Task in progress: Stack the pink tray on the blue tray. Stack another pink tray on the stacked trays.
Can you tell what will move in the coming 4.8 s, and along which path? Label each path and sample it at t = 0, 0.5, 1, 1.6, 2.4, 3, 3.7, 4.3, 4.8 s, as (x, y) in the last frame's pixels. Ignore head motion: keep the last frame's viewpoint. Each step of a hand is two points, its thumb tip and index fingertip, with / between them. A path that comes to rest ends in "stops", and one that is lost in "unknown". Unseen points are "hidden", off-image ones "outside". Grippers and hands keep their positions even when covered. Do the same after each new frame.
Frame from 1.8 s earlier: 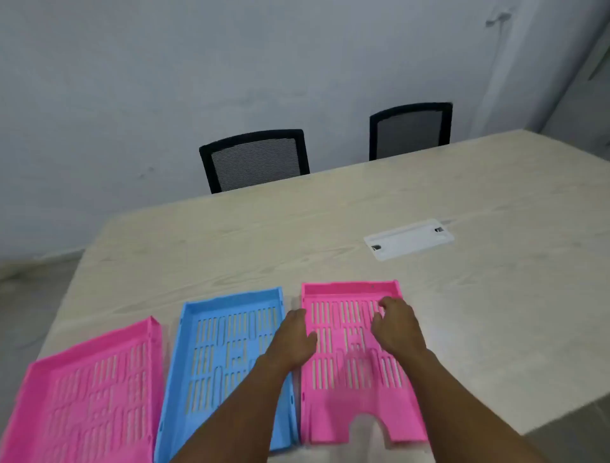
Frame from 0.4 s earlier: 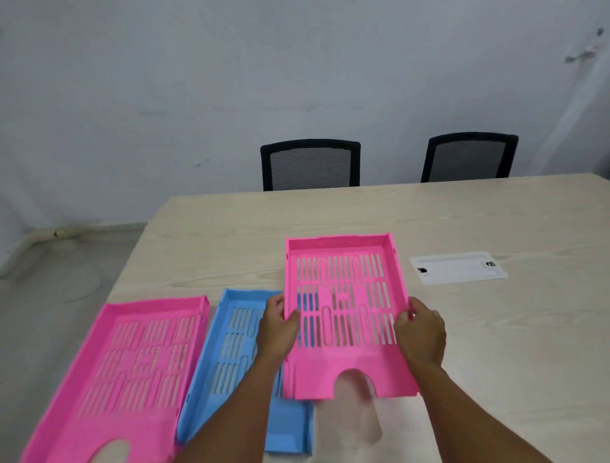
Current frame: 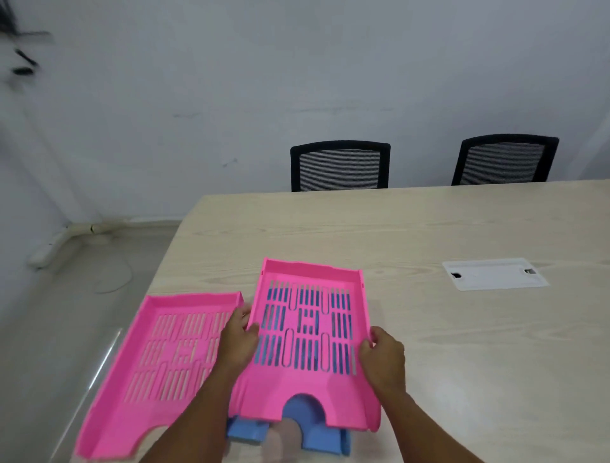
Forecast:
pink plastic tray: (307, 334) (293, 347) (320, 345) (325, 343) (326, 342) (334, 347) stops
pink plastic tray: (176, 363) (176, 363) (176, 363) (176, 363) (176, 363) (176, 363) (174, 355) (267, 312) (332, 330)
left hand: (253, 328)/(256, 310) (237, 350)/(235, 330) (265, 346)/(263, 327) (270, 343)/(268, 325) (269, 334)/(263, 315) (145, 366)/(142, 349) (99, 395)/(97, 392) (204, 337)/(209, 315) (275, 348)/(280, 325)
right hand: (369, 345)/(365, 351) (347, 359)/(338, 350) (382, 356)/(370, 347) (386, 352)/(377, 344) (374, 332)/(371, 315) (238, 347)/(243, 332) (223, 358)/(211, 362) (322, 320)/(325, 304) (398, 344)/(389, 326)

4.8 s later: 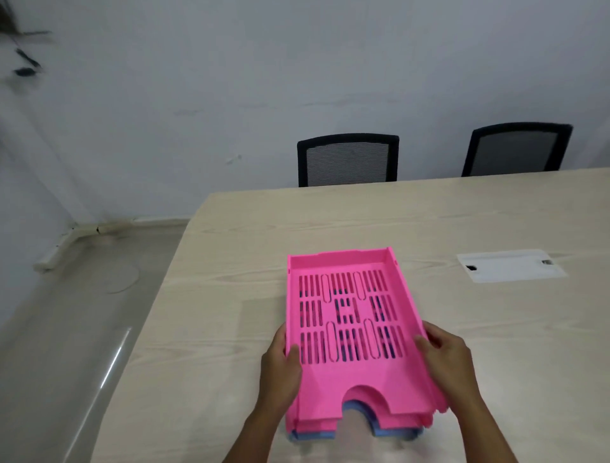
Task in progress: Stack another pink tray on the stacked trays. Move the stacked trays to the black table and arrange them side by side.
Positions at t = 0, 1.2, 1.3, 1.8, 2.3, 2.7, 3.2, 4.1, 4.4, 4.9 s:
blue plastic tray: (351, 359) (347, 342) (346, 343) (314, 358) outside outside outside outside outside outside
pink plastic tray: (350, 327) (347, 328) (345, 328) (310, 344) (108, 460) outside outside outside outside outside
left hand: (294, 345)/(297, 322) (304, 323)/(305, 331) (303, 329)/(306, 336) (267, 371)/(272, 368) outside outside unknown
right hand: (420, 339)/(410, 321) (407, 323)/(390, 335) (406, 324)/(392, 334) (373, 330)/(351, 335) (160, 403)/(161, 415) outside outside outside outside outside

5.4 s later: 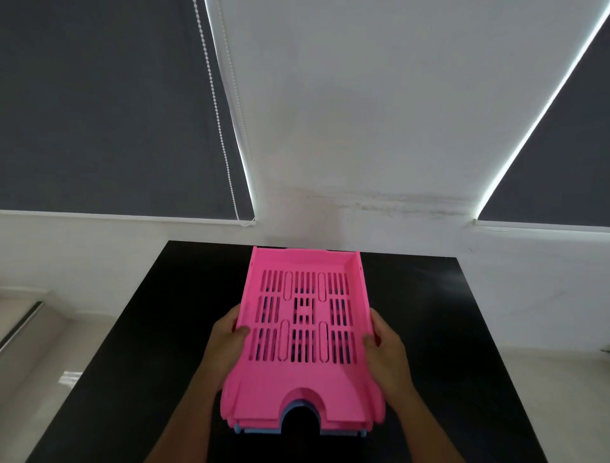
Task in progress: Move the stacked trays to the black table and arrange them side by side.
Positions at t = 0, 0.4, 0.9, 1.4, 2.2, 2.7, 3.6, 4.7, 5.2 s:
pink plastic tray: hidden (287, 337) (287, 337) (287, 337) (287, 337) (304, 342) (236, 330) (223, 355) (211, 349)
pink plastic tray: (303, 325) (373, 319) (435, 342) (425, 362) (423, 357) stops
left hand: (253, 327)/(265, 309) (326, 321)/(337, 299) (421, 335)/(395, 314) (421, 354)/(380, 334) (356, 313)/(345, 294) (251, 335)/(238, 314) (144, 341)/(155, 334) (115, 347)/(115, 334) (227, 345)/(220, 328)
right hand: (363, 332)/(356, 309) (445, 327)/(436, 305) (521, 349)/(507, 329) (500, 364)/(489, 355) (421, 329)/(415, 321) (352, 335)/(359, 313) (255, 327)/(250, 317) (222, 342)/(224, 328) (319, 337)/(327, 325)

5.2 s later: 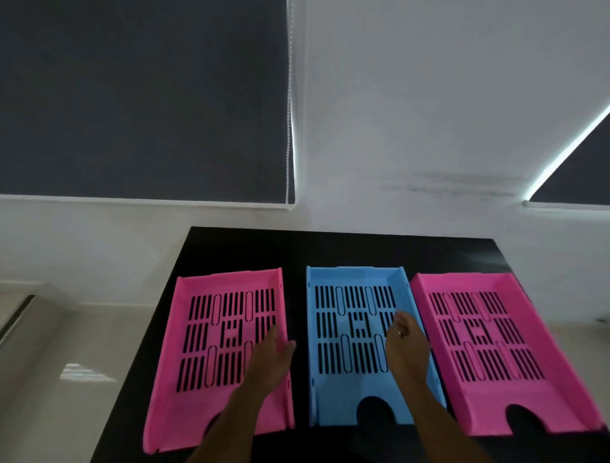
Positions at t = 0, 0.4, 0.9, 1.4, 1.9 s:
blue plastic tray: (362, 336) (362, 336) (370, 334) (372, 334) (370, 324)
left hand: (295, 340)/(279, 321) (326, 343)/(303, 322) (325, 340)/(305, 325) (326, 341)/(307, 325) (323, 329)/(310, 313)
right hand: (394, 328)/(396, 314) (416, 336)/(435, 344) (426, 351)/(431, 328) (430, 358)/(433, 323) (427, 345)/(432, 315)

